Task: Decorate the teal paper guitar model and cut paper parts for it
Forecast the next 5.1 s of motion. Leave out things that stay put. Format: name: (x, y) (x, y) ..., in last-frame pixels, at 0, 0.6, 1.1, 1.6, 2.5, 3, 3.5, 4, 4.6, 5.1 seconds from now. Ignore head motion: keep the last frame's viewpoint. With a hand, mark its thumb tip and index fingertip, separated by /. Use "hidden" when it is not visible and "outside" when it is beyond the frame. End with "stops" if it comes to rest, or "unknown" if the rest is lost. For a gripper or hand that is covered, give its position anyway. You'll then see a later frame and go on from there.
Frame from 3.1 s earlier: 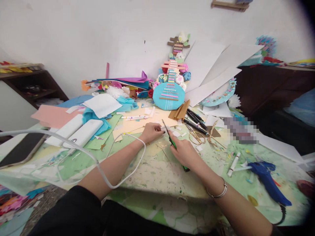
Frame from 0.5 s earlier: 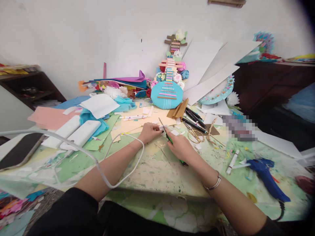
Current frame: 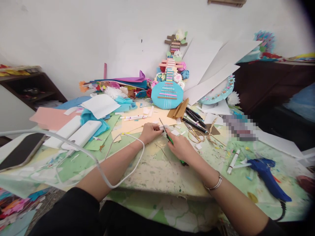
green and black utility knife: (172, 141) (173, 143) (174, 147) (175, 148) (176, 147) (176, 146) (176, 144) (175, 144) (174, 145) (176, 148)
left hand: (163, 130)/(161, 133) (162, 130)/(162, 131) (163, 130)/(162, 131) (162, 130)/(162, 131) (163, 130)/(161, 132) (161, 129)/(160, 123) (161, 128)/(159, 126) stops
right hand: (171, 142)/(166, 128) (172, 144)/(167, 130) (173, 145)/(168, 133) (175, 146)/(168, 135) (176, 147)/(169, 135) (175, 145)/(168, 134) (175, 143)/(167, 133) (173, 144)/(167, 133) (174, 145)/(167, 134) (177, 147)/(169, 137)

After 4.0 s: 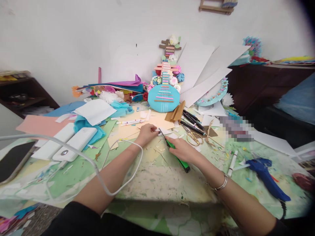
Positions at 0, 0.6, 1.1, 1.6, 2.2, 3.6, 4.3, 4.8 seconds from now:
green and black utility knife: (174, 149) (174, 150) (176, 153) (177, 154) (177, 156) (169, 126) (170, 130) (168, 130)
left hand: (159, 132)/(157, 130) (159, 132)/(157, 131) (158, 132)/(157, 131) (159, 132)/(157, 131) (159, 133)/(157, 132) (158, 133)/(157, 128) (162, 132)/(159, 128) (165, 132)/(164, 128)
right hand: (173, 148)/(165, 137) (173, 149)/(166, 138) (176, 152)/(168, 141) (176, 153)/(169, 143) (177, 155)/(169, 145) (170, 135)/(167, 128) (168, 138)/(167, 132) (164, 137)/(165, 131)

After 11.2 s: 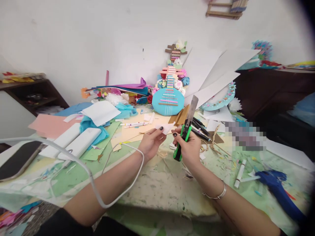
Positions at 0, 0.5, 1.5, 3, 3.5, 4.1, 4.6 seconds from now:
green and black utility knife: (186, 130) (180, 128) (179, 138) (180, 137) (180, 138) stops
left hand: (163, 128)/(163, 128) (159, 126)/(158, 126) (164, 131)/(165, 128) (162, 130)/(162, 128) (163, 131)/(162, 131) (166, 137)/(167, 132) (165, 137)/(167, 132)
right hand: (174, 132)/(176, 132) (173, 134)/(175, 135) (172, 137)/(183, 145) (174, 136)/(185, 144) (173, 137)/(184, 145) (172, 137)/(179, 145) (172, 138)/(178, 145)

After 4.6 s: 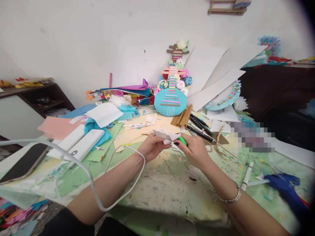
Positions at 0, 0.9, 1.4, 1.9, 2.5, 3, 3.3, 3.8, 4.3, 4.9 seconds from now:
green and black utility knife: (180, 140) (181, 139) (180, 139) (181, 139) (189, 132) (182, 135) (189, 132) (190, 134) (187, 136) (180, 140)
small white paper piece: (168, 134) (168, 139) (170, 142) (169, 142) (169, 136) (169, 138) (168, 137) (168, 137) (165, 140) (171, 141)
left hand: (167, 138)/(169, 133) (166, 138)/(168, 135) (169, 141)/(172, 139) (168, 141)/(171, 139) (172, 138)/(172, 136) (174, 143)/(170, 142) (174, 143)/(169, 141) (173, 140)/(172, 139) (166, 140)/(166, 139) (174, 141)/(172, 141)
right hand: (174, 140)/(180, 147) (175, 138)/(185, 147) (176, 139)/(184, 146) (175, 139)/(184, 146) (182, 130)/(186, 140) (175, 141)/(174, 138) (180, 136)/(182, 135) (185, 138)/(182, 135) (180, 141)/(179, 137) (176, 145)/(175, 140)

